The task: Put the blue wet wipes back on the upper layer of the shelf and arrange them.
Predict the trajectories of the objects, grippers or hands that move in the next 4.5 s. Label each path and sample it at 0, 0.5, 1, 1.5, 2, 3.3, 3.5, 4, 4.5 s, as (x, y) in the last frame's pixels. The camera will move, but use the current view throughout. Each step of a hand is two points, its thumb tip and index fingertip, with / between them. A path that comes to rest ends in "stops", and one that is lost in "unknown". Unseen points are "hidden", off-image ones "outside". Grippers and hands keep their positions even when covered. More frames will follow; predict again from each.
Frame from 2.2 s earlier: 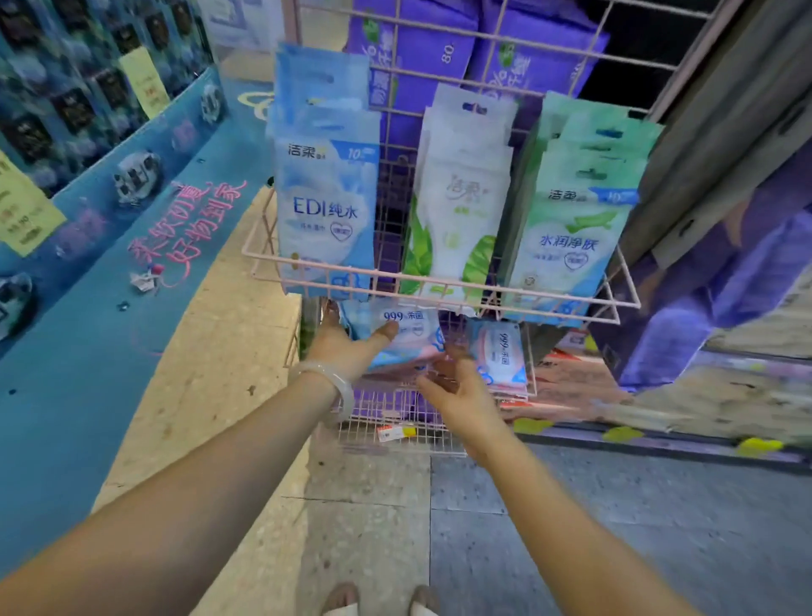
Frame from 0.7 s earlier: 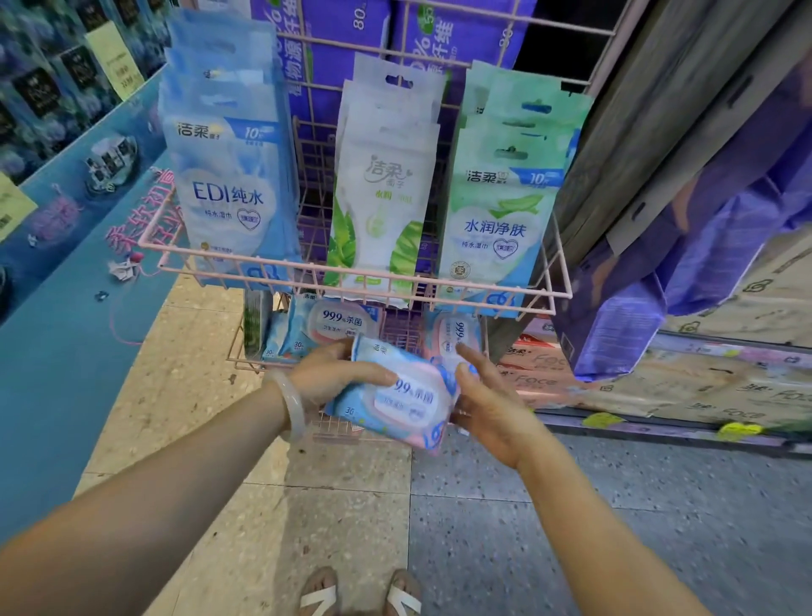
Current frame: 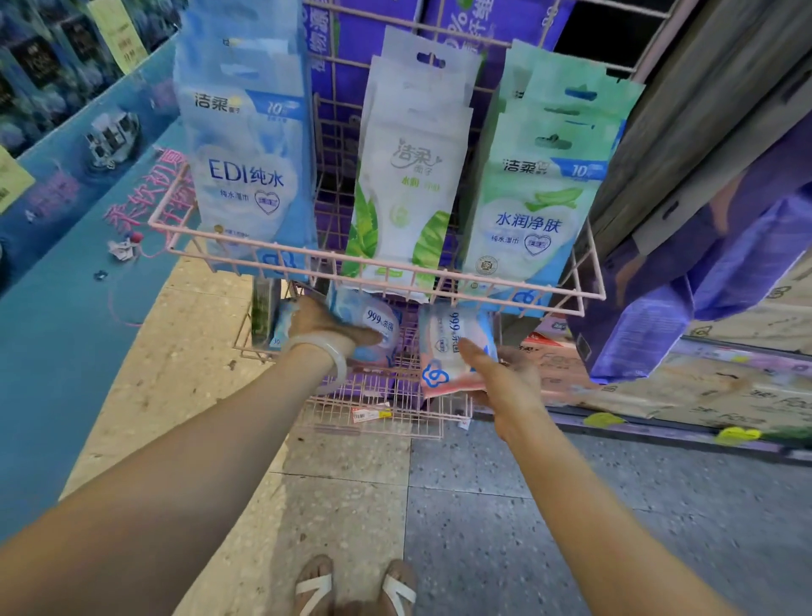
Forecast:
pink and blue 99.9% wet wipes pack: (454, 347) (399, 331) (399, 330) (402, 330) (388, 335) (406, 333) stops
pink and blue 99.9% wet wipes pack: (365, 325) (261, 355) (270, 366) (276, 363) (275, 361) (280, 347) (331, 319) stops
white wipes pouch with green leaves: hidden hidden hidden hidden hidden (366, 313) (382, 344) (322, 348) (431, 84)
stack of white leaf-print wipes pouches: (406, 171) (406, 171) (406, 171) (406, 171) (406, 171) (406, 171) (406, 171) (406, 171) (413, 126)
left hand: (383, 332)/(322, 312) (274, 349)/(247, 367) (282, 363)/(252, 373) (288, 360)/(257, 368) (285, 358)/(258, 370) (286, 344)/(269, 350) (332, 337)/(301, 321) (340, 385)/(348, 364) (392, 126)/(411, 81)
right hand: (457, 342)/(481, 348) (412, 328)/(437, 313) (401, 320)/(429, 311) (395, 336)/(447, 316) (380, 307)/(401, 306) (409, 343)/(413, 329) (426, 383)/(433, 367) (335, 430)/(341, 420) (412, 169)/(432, 132)

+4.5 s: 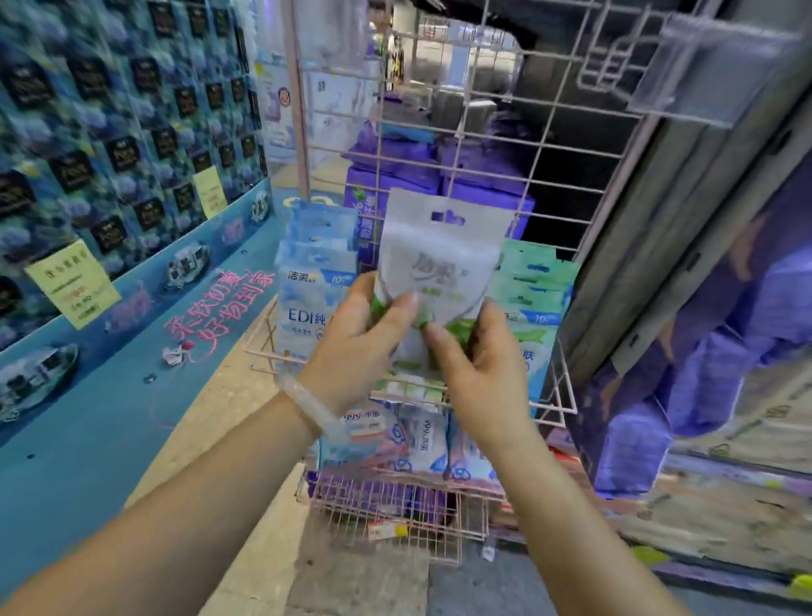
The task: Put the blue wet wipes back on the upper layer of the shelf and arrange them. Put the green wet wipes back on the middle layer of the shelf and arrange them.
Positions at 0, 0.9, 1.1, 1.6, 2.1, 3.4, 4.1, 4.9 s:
pink and blue 99.9% wet wipes pack: (364, 432) (364, 432) (364, 432) (364, 432) (354, 425) (341, 429) stops
white wipes pouch with green leaves: (434, 279) (424, 296) (419, 315) (413, 329) (413, 329) (413, 329) hidden hidden
white wipes pouch with green leaves: (297, 411) (297, 411) (297, 411) (297, 411) (298, 398) (366, 477) (432, 325) (416, 321)
stack of white leaf-print wipes pouches: (428, 284) (436, 233) (432, 244) stops
left hand: (411, 300)/(422, 278) (428, 307)/(411, 281) (427, 313)/(370, 268) (277, 439)/(263, 428) (311, 412)/(297, 408) (330, 501)/(320, 466) (402, 358)/(403, 329) (438, 303)/(419, 285)
right hand: (423, 324)/(434, 306) (399, 275)/(428, 282) (405, 283)/(453, 288) (349, 488)/(351, 475) (313, 457)/(330, 422) (360, 480)/(355, 468) (420, 362)/(432, 335) (418, 263)/(432, 280)

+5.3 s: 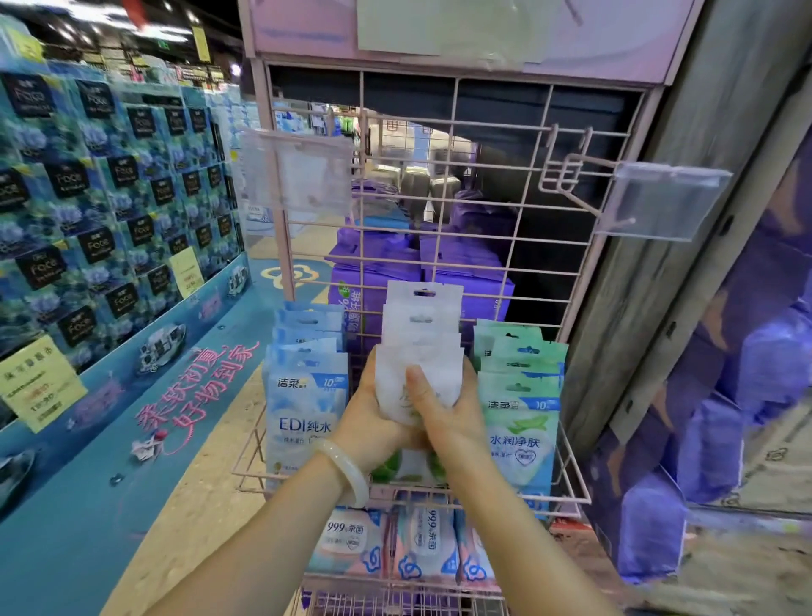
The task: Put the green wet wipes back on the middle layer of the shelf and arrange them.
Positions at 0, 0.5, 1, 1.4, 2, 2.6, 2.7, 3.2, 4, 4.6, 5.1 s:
white wipes pouch with green leaves: (419, 394) (413, 432) (430, 409) (420, 427) (420, 427) (420, 427) (420, 427) (420, 427) (420, 427) (411, 424) (406, 423)
stack of white leaf-print wipes pouches: (422, 311) (418, 341) (418, 341) (418, 341) (418, 341) (418, 341) (418, 341) (418, 341) (418, 341) (415, 335) (410, 333)
left hand: (436, 427)/(414, 365) (385, 458)/(385, 416) (307, 425)/(243, 374) (318, 406)/(273, 379) (306, 424)/(313, 369) (529, 490)/(504, 428) (550, 471)/(513, 427) (542, 437)/(508, 368) (554, 438)/(527, 383) (440, 402)/(420, 360) (439, 397)/(392, 357)
right hand: (399, 375)/(434, 352) (380, 414)/(426, 346) (367, 439)/(433, 377) (275, 446)/(326, 370) (271, 374)/(320, 364) (542, 393)/(558, 387) (530, 386)/(534, 400) (524, 382)/(519, 367) (598, 351)/(578, 331) (424, 354)/(432, 343) (429, 350)/(450, 357)

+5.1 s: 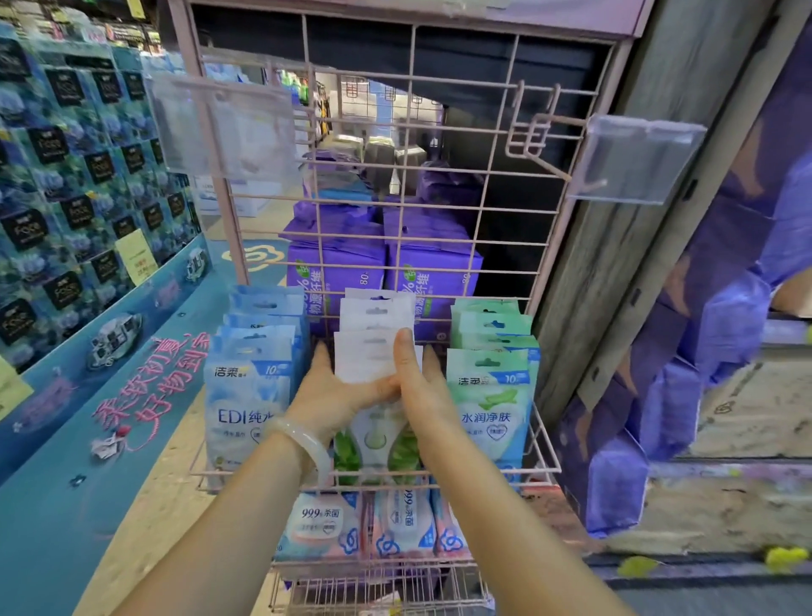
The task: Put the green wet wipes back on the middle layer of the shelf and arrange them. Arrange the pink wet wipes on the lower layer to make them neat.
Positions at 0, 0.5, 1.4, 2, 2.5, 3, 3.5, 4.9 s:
pink and blue 99.9% wet wipes pack: (321, 525) (321, 525) (321, 525) (321, 525) (322, 526) (326, 524) (334, 511) (325, 512)
pink and blue 99.9% wet wipes pack: hidden hidden hidden (334, 480) (334, 473) (402, 489) (471, 514) (458, 511)
stack of green aloe wipes pouches: (491, 387) (492, 380) (498, 377) (505, 402) stops
left hand: (409, 379)/(360, 339) (508, 415)/(468, 385) (499, 429)/(441, 356) (320, 594)/(315, 559) (318, 542)/(296, 515) (329, 529)/(303, 498) (343, 522)/(288, 498) (315, 537)/(316, 471)
right hand: (397, 330)/(421, 336) (505, 396)/(508, 380) (531, 412)/(519, 406) (411, 578)/(415, 545) (343, 496)/(369, 461) (402, 500)/(426, 468) (475, 526)/(506, 524) (460, 530)/(492, 513)

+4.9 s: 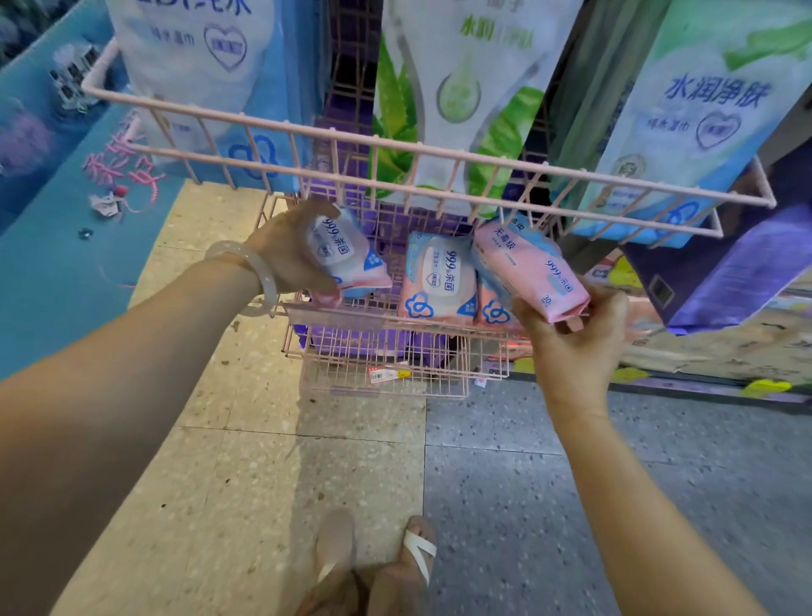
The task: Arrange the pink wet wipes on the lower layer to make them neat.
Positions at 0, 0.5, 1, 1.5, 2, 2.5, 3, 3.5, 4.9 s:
pink and blue 99.9% wet wipes pack: (345, 251) (367, 267) (351, 264) stops
pink and blue 99.9% wet wipes pack: (529, 271) (525, 266) (403, 272) (376, 262) (294, 239) (288, 241) (278, 245) (284, 256) (284, 256)
left hand: (330, 288)/(331, 218) (377, 272)/(341, 226) (334, 242)/(336, 242) (350, 244)/(349, 252) (299, 267)/(277, 226) (287, 263)/(268, 245) (275, 270)/(267, 258) (295, 268)/(291, 224) (407, 325)/(387, 249)
right hand: (518, 298)/(572, 281) (511, 296)/(566, 277) (399, 345)/(426, 302) (343, 323)/(404, 277) (307, 293)/(300, 260) (288, 295)/(305, 207) (272, 289)/(293, 243) (326, 282)/(345, 228) (413, 319)/(459, 255)

